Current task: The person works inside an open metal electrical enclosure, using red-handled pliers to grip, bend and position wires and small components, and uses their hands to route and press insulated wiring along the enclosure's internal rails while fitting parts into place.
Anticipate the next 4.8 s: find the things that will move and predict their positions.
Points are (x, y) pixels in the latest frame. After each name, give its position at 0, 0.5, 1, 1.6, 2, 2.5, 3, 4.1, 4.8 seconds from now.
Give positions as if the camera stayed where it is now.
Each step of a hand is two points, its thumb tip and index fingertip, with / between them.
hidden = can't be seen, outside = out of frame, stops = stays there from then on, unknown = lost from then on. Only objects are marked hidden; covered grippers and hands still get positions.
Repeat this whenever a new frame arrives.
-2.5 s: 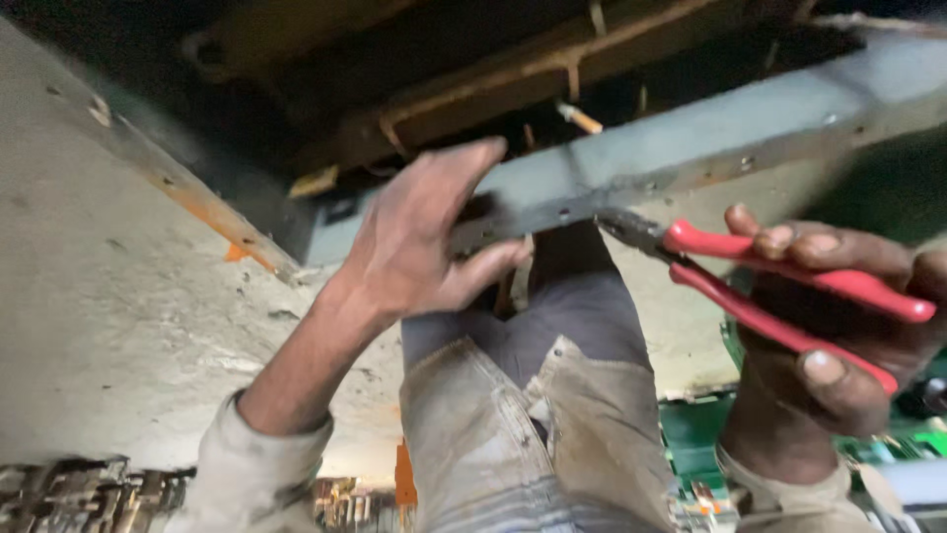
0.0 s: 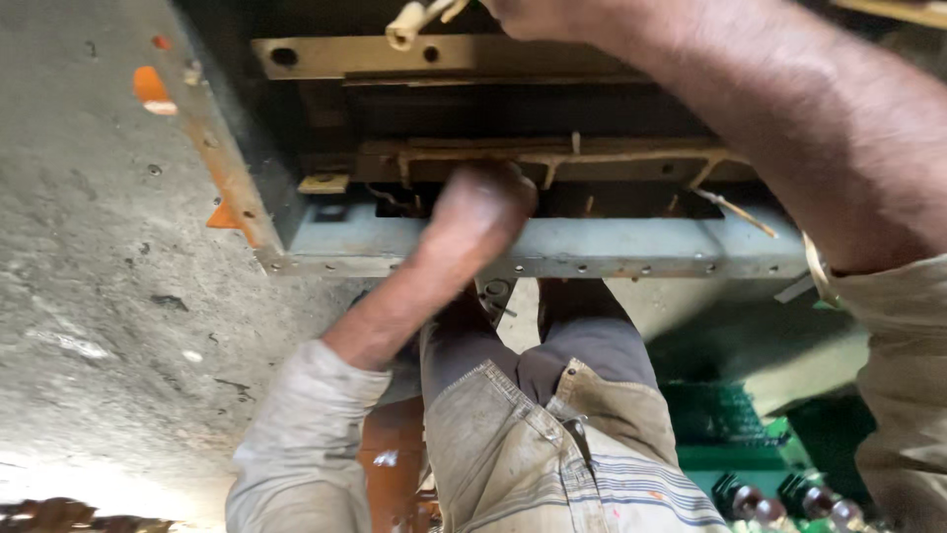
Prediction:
small knife: hidden hidden hidden (661, 359) (522, 201) (510, 183) (536, 191) (514, 209) (591, 309)
left hand: (515, 200)/(512, 202) (481, 203)/(463, 204) (487, 221)/(465, 232) (487, 212)/(482, 207) (487, 215)/(485, 207) (497, 188)/(523, 193) (516, 206)/(526, 191) (499, 205)/(521, 193) (512, 214)/(511, 196)

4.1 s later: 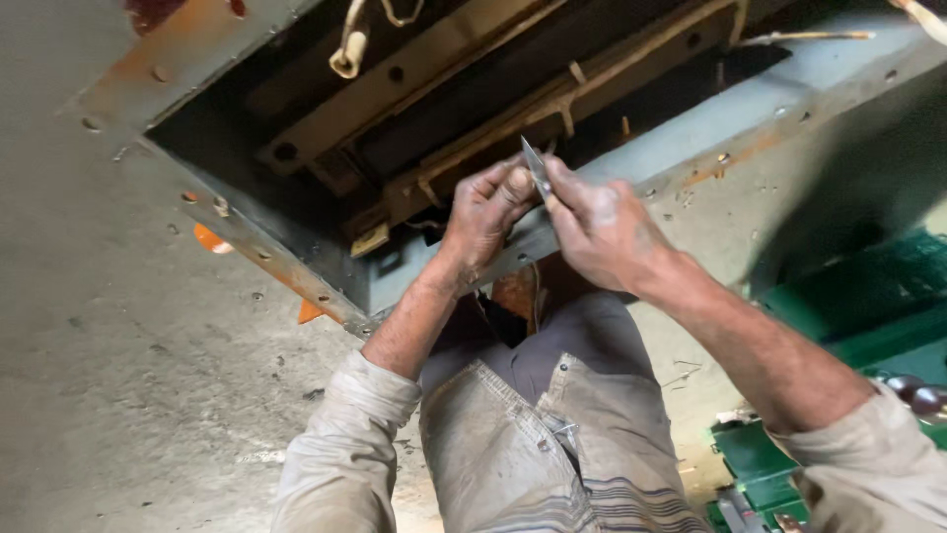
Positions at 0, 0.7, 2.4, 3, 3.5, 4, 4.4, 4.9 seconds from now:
small knife: (537, 170) (667, 228) hidden hidden hidden hidden hidden hidden
short paper-wrapped wire lead: hidden (539, 164) (523, 178) (531, 174) (531, 174) (519, 183) (553, 185) (543, 170)
left hand: (522, 176)/(539, 154) (539, 177)/(530, 162) (497, 182)/(508, 183) (494, 432)/(447, 388) (526, 243)/(495, 206) (511, 195)/(507, 194) (546, 217)/(541, 208) (527, 217)/(527, 207)
right hand: (560, 197)/(545, 157) (668, 249)/(663, 206) (792, 168)/(822, 131) (514, 297)/(488, 284) (613, 288)/(584, 263) (530, 205)/(516, 178) (561, 196)/(543, 176) (613, 134)/(626, 113)

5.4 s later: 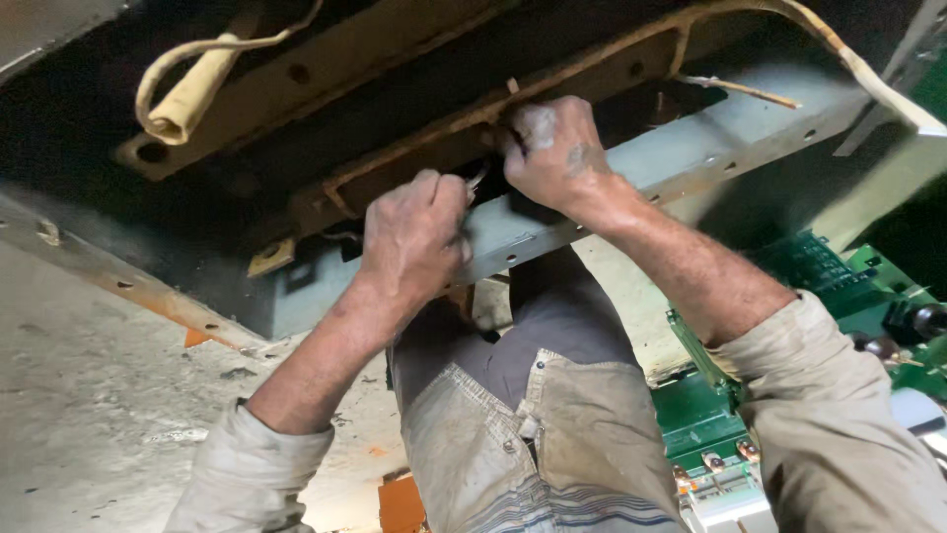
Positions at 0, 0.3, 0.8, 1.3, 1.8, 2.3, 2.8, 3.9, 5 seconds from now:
short paper-wrapped wire lead: (476, 181) (458, 167) (471, 170) hidden hidden hidden hidden hidden hidden
left hand: (452, 220)/(451, 202) (429, 168)/(420, 165) (445, 186)/(433, 181) (490, 172)/(481, 165) (469, 190)/(462, 179) (458, 198)/(448, 203) (481, 169)/(475, 159) (475, 181)/(470, 170) (480, 149)/(477, 141)
right hand: (505, 134)/(511, 128) (501, 139)/(514, 122) (498, 192)/(547, 150) (503, 147)/(515, 144) (488, 170)/(524, 140) (517, 132)/(533, 114) (511, 142)/(528, 120) (485, 168)/(515, 145) (531, 161)/(538, 152)

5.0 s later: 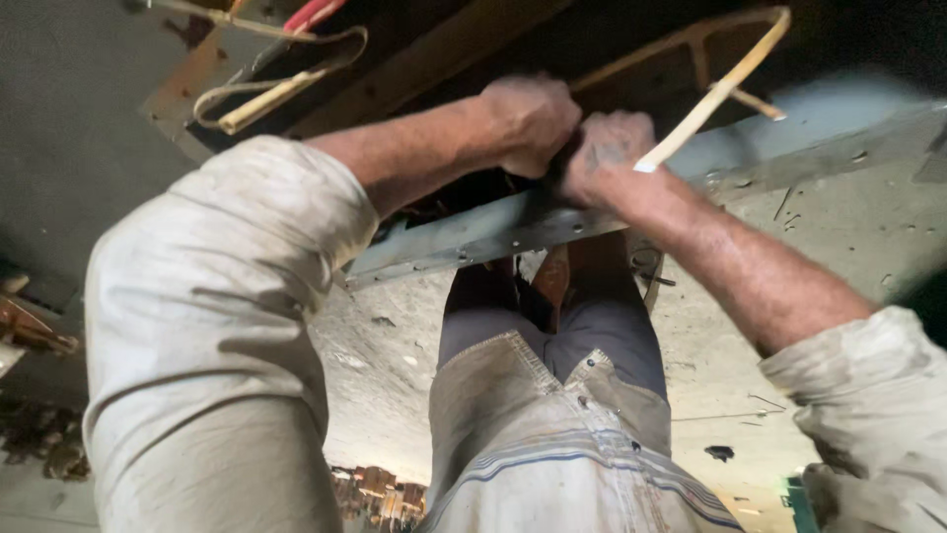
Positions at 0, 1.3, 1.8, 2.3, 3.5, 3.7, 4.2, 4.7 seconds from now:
short paper-wrapped wire lead: hidden hidden hidden hidden hidden hidden (550, 173) (568, 160)
left hand: (534, 154)/(538, 147) (534, 192)/(527, 180) (523, 187)/(520, 172) (523, 184)/(510, 164) (526, 164)/(525, 161) (525, 165)/(524, 164) (543, 188)/(540, 197) (559, 188)/(556, 174)
right hand: (586, 168)/(597, 160) (559, 128)/(542, 107) (540, 121)/(538, 101) (569, 174)/(584, 178) (559, 141)/(545, 118) (553, 127)/(545, 113) (557, 143)/(529, 111) (599, 126)/(561, 97)

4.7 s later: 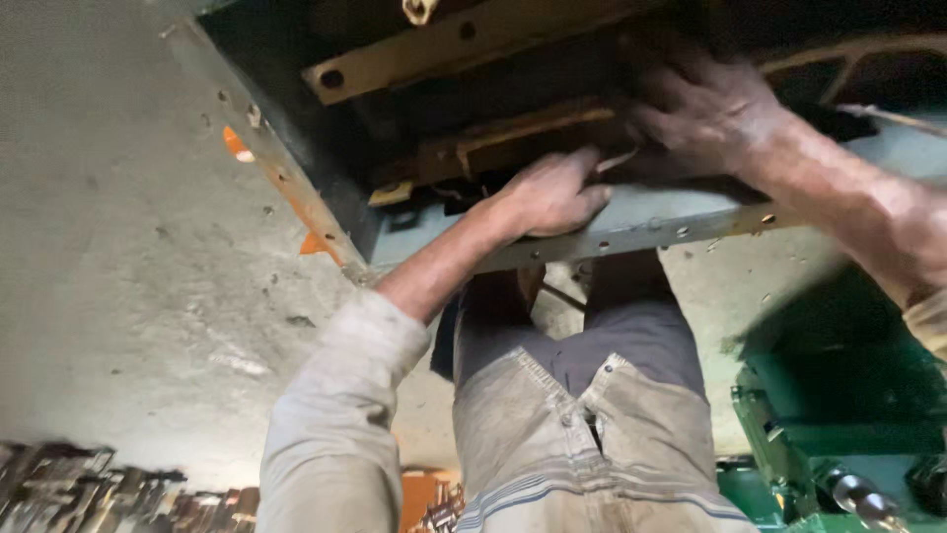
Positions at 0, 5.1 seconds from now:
left hand: (607, 190)/(591, 175) (627, 192)/(599, 113)

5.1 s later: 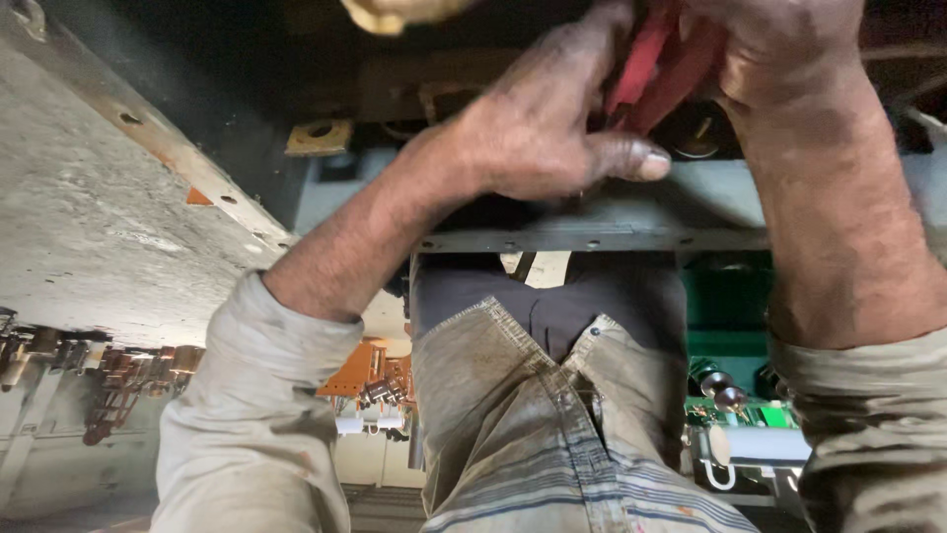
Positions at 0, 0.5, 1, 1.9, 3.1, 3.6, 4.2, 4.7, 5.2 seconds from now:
red-handled pliers: hidden (640, 56) outside outside (574, 57) (617, 56) (681, 106) (605, 37) (730, 93)
left hand: (643, 165)/(633, 40) (678, 144)/(638, 14) (606, 177)/(606, 130) (603, 148)/(620, 103) (586, 193)/(581, 158) (622, 159)/(597, 109) (614, 154)/(675, 82) (603, 104)/(618, 26) (564, 118)/(561, 38)

